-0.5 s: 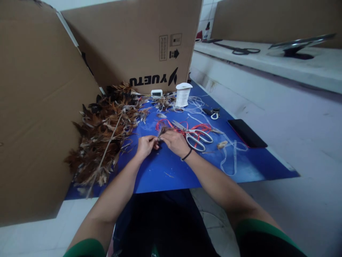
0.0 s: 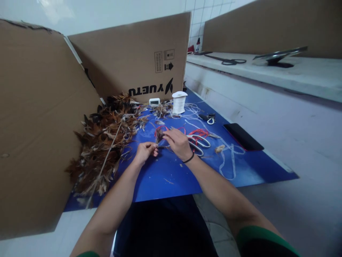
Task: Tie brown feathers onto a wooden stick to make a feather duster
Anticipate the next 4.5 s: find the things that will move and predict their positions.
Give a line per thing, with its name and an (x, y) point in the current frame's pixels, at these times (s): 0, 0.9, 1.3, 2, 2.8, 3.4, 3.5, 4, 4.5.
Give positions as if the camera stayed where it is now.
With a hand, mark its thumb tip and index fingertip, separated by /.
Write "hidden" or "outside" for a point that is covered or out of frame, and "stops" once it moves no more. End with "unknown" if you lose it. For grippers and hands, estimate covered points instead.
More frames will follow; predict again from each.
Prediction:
small bunch of brown feathers: (159, 136) (164, 137) (164, 137) (162, 136) (162, 136) (161, 135) (162, 134) (141, 126) (149, 129)
single dark brown feather: (165, 147) hidden hidden hidden hidden hidden hidden (158, 148) (164, 138)
left hand: (159, 144)/(157, 147) (159, 144)/(160, 146) (159, 143)/(161, 148) (160, 145)/(161, 149) (160, 146)/(161, 149) (160, 145)/(161, 148) (160, 145)/(160, 148) (145, 135)/(145, 137) (151, 139)/(151, 141)
right hand: (165, 137)/(162, 135) (158, 142)/(160, 143) (158, 141)/(161, 145) (157, 142)/(159, 145) (158, 142)/(160, 145) (158, 142)/(159, 143) (159, 142)/(159, 143) (161, 145)/(159, 143) (164, 140)/(161, 139)

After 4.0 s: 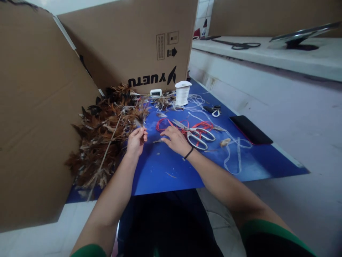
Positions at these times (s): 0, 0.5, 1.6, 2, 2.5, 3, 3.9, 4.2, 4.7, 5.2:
small bunch of brown feathers: (142, 118) (149, 121) (154, 140) (154, 141) (152, 138) (149, 136) (164, 130) stops
single dark brown feather: (159, 141) (165, 131) (167, 136) (167, 136) (168, 138) (166, 131) hidden hidden hidden hidden
left hand: (145, 128)/(146, 129) (152, 132)/(152, 134) (157, 139)/(157, 139) (157, 139)/(158, 138) (157, 141)/(158, 140) (151, 136)/(154, 137) (161, 137)/(161, 141) (162, 137)/(162, 142) (162, 138)/(163, 143) (162, 141)/(162, 145)
right hand: (162, 138)/(160, 136) (165, 133)/(162, 132) (167, 135)/(165, 137) (167, 137)/(166, 138) (167, 138)/(165, 139) (169, 132)/(167, 133) (159, 136)/(160, 138) stops

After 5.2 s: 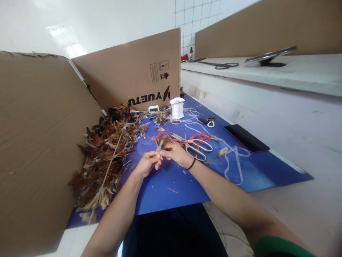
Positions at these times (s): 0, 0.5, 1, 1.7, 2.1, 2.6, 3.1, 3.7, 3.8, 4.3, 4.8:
small bunch of brown feathers: (161, 143) (164, 141) (164, 139) (165, 143) (165, 143) (168, 144) (167, 144) stops

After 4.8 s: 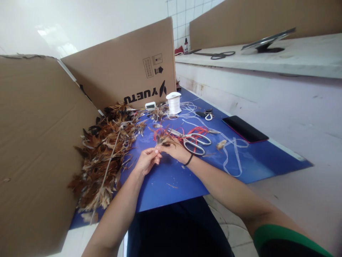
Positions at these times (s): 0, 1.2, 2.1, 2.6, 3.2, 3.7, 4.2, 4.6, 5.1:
small bunch of brown feathers: (162, 140) (139, 131) (136, 133) (144, 136) (146, 133) (146, 134) (146, 134) (146, 134) (142, 131)
red ribbon: (195, 132) (176, 143) (167, 138) (179, 140) stops
white string: (188, 110) (188, 110) (188, 110) (188, 110) (188, 110) (188, 110) (188, 110) (170, 117) (176, 120)
left hand: (159, 151)/(160, 153) (143, 142)/(143, 142) (140, 143)/(139, 143) (146, 145)/(146, 145) (148, 142)/(147, 142) (148, 142)/(147, 142) (147, 141)/(147, 142) (147, 141)/(147, 141) (144, 140)/(144, 140)
right hand: (157, 146)/(159, 149) (171, 133)/(169, 131) (168, 146)/(164, 144) (157, 156)/(154, 155) (191, 120)/(187, 121) (190, 122)/(191, 121) (169, 118)/(166, 118) (167, 119)/(168, 120) (172, 132)/(172, 133)

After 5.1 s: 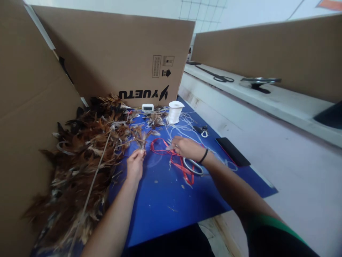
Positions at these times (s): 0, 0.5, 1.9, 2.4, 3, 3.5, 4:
small bunch of brown feathers: (142, 140) (143, 135) (156, 133) (149, 142) (154, 145) (155, 147) (163, 150)
single light tan feather: (217, 166) (217, 166) (217, 166) (217, 166) (215, 162) (224, 145) (172, 151)
left hand: (145, 152)/(143, 151) (147, 146)/(145, 146) (157, 144)/(154, 144) (152, 155)/(149, 154) (156, 158)/(153, 157) (158, 158)/(156, 158) (161, 161)/(162, 162)
right hand: (175, 147)/(174, 147) (163, 159)/(160, 159) (165, 157)/(163, 158) (186, 152)/(180, 151) (222, 163)/(221, 165) (223, 149)/(222, 148) (168, 158)/(168, 156)

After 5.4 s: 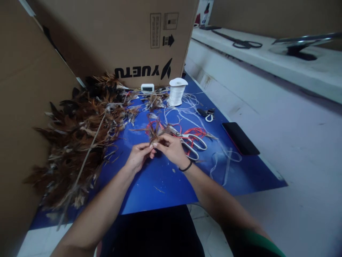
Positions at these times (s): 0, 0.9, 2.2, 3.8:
small bunch of brown feathers: (155, 134) (143, 129) (140, 126) (126, 122)
left hand: (154, 146)/(154, 147) (147, 142)/(146, 142) (144, 140)/(143, 140) (133, 134)/(132, 136)
right hand: (155, 143)/(155, 143) (186, 155)/(185, 151) (190, 143)/(189, 137) unknown

